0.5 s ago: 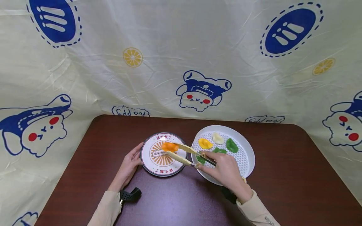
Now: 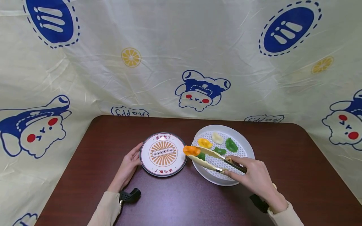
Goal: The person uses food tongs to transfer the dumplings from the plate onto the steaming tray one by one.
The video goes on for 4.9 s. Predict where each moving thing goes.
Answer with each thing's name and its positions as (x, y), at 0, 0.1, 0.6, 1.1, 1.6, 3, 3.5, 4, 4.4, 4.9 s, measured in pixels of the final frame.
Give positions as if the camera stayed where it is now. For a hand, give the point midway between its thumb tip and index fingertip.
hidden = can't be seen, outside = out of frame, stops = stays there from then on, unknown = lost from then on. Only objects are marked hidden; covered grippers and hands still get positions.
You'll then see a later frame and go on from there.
cream-tipped food tongs: (219, 164) (223, 164) (241, 169) (250, 168) (254, 166) (250, 158) (228, 155) (205, 157) (194, 167) (188, 173)
orange dumpling: (192, 151) (195, 151) (212, 155) (220, 160) (224, 163) (225, 167) stops
right hand: (232, 164) (235, 165) (253, 170) (263, 167) (263, 162) (259, 157) (239, 153) (219, 160) (207, 168) (201, 176)

